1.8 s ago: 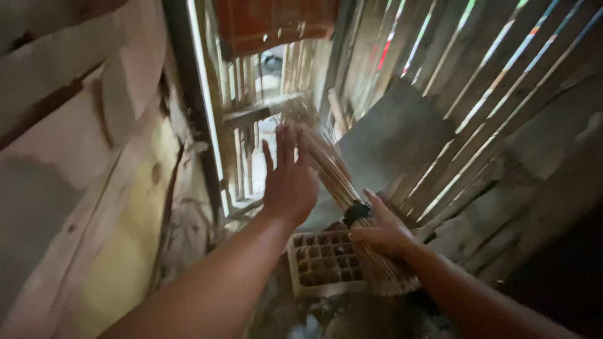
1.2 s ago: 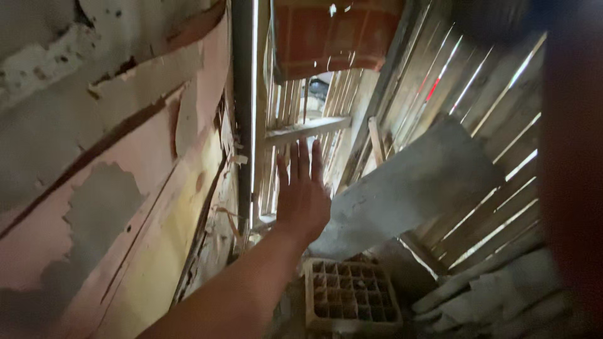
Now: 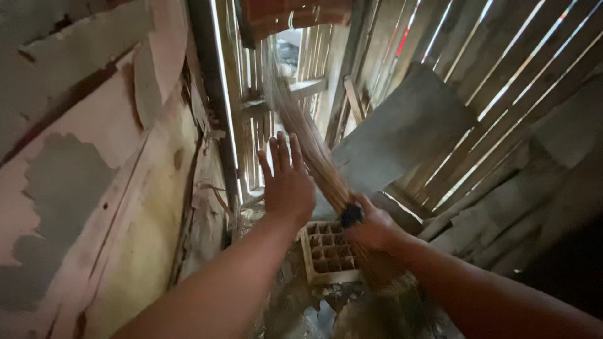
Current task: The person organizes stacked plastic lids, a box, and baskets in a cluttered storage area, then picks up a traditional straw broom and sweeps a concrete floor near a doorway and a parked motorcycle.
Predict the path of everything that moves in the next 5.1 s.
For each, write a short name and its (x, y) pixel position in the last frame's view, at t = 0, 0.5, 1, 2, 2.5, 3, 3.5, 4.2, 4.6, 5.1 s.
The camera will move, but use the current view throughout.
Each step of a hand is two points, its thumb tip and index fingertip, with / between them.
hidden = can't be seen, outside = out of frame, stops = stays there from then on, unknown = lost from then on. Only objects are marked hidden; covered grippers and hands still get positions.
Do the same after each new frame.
straw stick broom with black binding: (332, 184) (329, 165) (335, 187) (357, 141) (332, 180) (329, 215) (374, 211) (351, 235) (427, 234) (462, 265)
left hand: (300, 179)/(287, 136) (296, 191)/(282, 150) (289, 187)/(271, 145) (290, 186)/(275, 146) (278, 194)/(265, 156) (278, 206)/(268, 161) (283, 210)/(278, 166) (271, 219)/(264, 176) (276, 232)/(272, 188) (301, 246)/(304, 201)
right hand: (344, 234)/(350, 194) (349, 213)/(353, 170) (359, 234)/(357, 194) (357, 167)/(361, 155) (359, 214)/(356, 179) (356, 253)/(357, 217) (385, 239)/(389, 224) (376, 280)/(392, 244) (402, 289)/(442, 265) (434, 327)/(477, 290)

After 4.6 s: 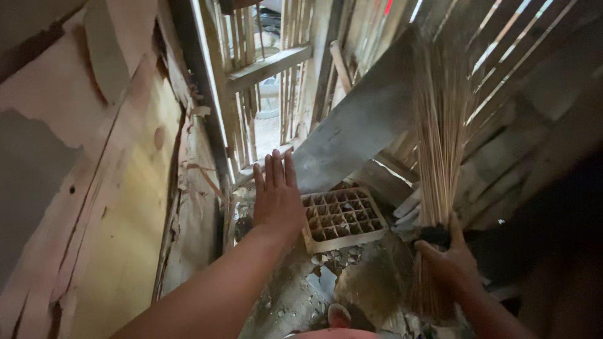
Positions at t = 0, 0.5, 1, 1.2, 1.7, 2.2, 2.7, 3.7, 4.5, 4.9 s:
straw stick broom with black binding: (437, 188) (472, 213) (461, 270) (473, 276) (497, 285) (522, 305) (565, 317) outside outside outside
left hand: (291, 199)/(284, 154) (318, 210)/(318, 165) (349, 220)/(351, 176) (370, 229)/(371, 181) (407, 239)/(417, 192) (434, 252)/(446, 200) (464, 275)/(485, 222) (495, 323)/(523, 269) (401, 303)/(420, 249) (347, 294)/(354, 248)
right hand: (416, 241)/(451, 216) (449, 270)/(486, 235) (448, 325)/(484, 295) (464, 305)/(488, 283) (479, 337)/(519, 307) outside/(549, 332) outside outside outside outside

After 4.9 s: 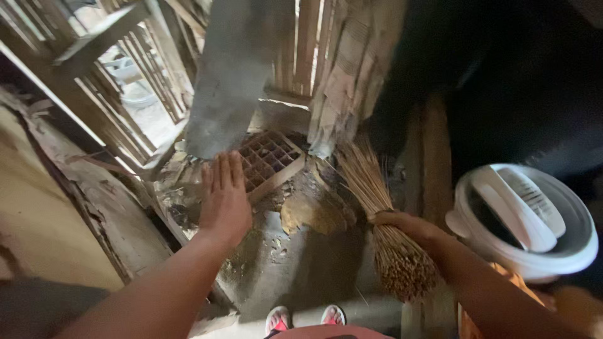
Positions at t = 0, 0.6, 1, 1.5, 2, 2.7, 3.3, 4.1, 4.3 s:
straw stick broom with black binding: (375, 202) (309, 129) (320, 31) (297, 55) (314, 41) (267, 63) (236, 59) (210, 29) (199, 67)
left hand: (243, 196)/(230, 156) (249, 118)/(216, 68) (256, 75)/(218, 14) (221, 46)/outside (216, 68)/(186, 5) (213, 80)/(181, 19) (185, 87)/(154, 29) (154, 78)/(115, 29) (160, 88)/(120, 45)
right hand: (374, 217)/(370, 229) (324, 163)/(329, 136) (311, 96)/(343, 29) (311, 102)/(330, 56) (293, 98)/(326, 55) (264, 91)/(285, 89) (254, 103)/(267, 61) (224, 69)/(232, 39) (199, 77)/(210, 67)

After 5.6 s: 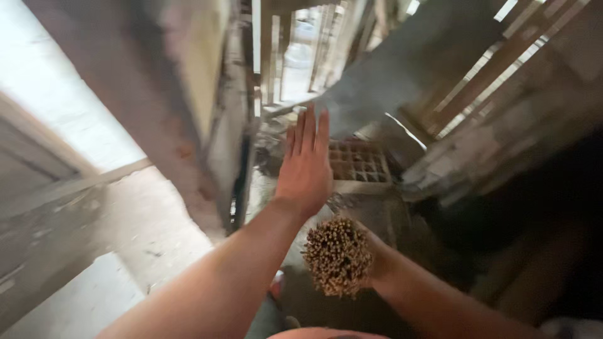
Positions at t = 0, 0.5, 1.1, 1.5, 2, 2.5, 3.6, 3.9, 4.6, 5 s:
straw stick broom with black binding: (336, 256) (205, 313) (166, 172) (98, 78) outside outside outside outside outside outside
left hand: (320, 162)/(323, 113) (178, 244)/(186, 210) (58, 169)/(13, 108) (52, 75)/(6, 6) outside outside outside outside outside outside
right hand: (329, 218)/(315, 232) (202, 281)/(181, 295) (167, 139)/(145, 140) (91, 41)/(73, 67) outside outside outside outside outside outside

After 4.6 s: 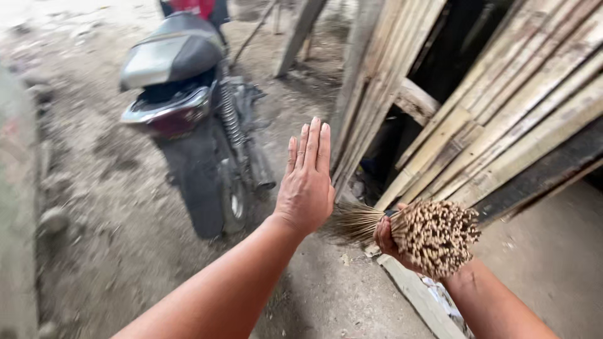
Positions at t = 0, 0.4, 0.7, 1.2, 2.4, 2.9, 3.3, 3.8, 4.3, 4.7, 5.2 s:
straw stick broom with black binding: (410, 231) (338, 227) (317, 217) (289, 294) outside (285, 150) (311, 247) (277, 198) (260, 263) (284, 172) (287, 246)
left hand: (327, 180)/(319, 125) (304, 158)/(312, 104) (280, 162)/(287, 101) (246, 204)/(256, 132) (235, 180)/(245, 109) (203, 153)/(204, 87) (200, 155)/(197, 87) (205, 168)/(212, 105) (188, 161)/(188, 98) (190, 164)/(193, 101) (180, 163)/(184, 102)
right hand: (399, 214)/(383, 217) (341, 228)/(335, 241) (306, 251)/(307, 262) outside outside (227, 189)/(348, 158) (254, 296)/(322, 274) (226, 230)/(319, 214) (225, 311)/(283, 283) (241, 214)/(312, 185) (244, 302)/(302, 275)

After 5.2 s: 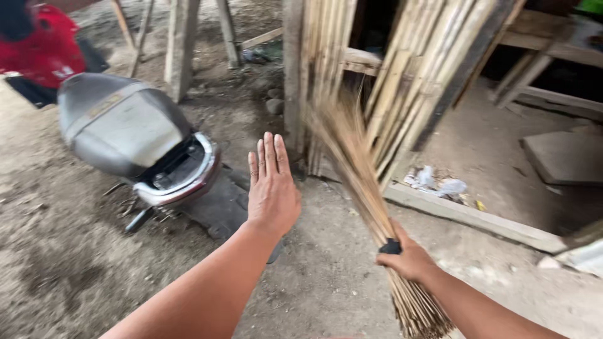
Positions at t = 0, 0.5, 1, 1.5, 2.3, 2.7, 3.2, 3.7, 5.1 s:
straw stick broom with black binding: (372, 207) (417, 164) (441, 222) (444, 260) (423, 230) (424, 321) outside outside outside
left hand: (294, 188)/(278, 135) (350, 187)/(340, 134) (359, 185)/(350, 132) (378, 172)/(372, 114) (355, 187)/(346, 132) (386, 201)/(388, 149) (589, 268)/outside outside outside
right hand: (379, 261)/(394, 218) (409, 218)/(454, 163) (425, 291)/(446, 276) (436, 338)/(453, 325) (410, 294)/(424, 283) outside outside outside outside

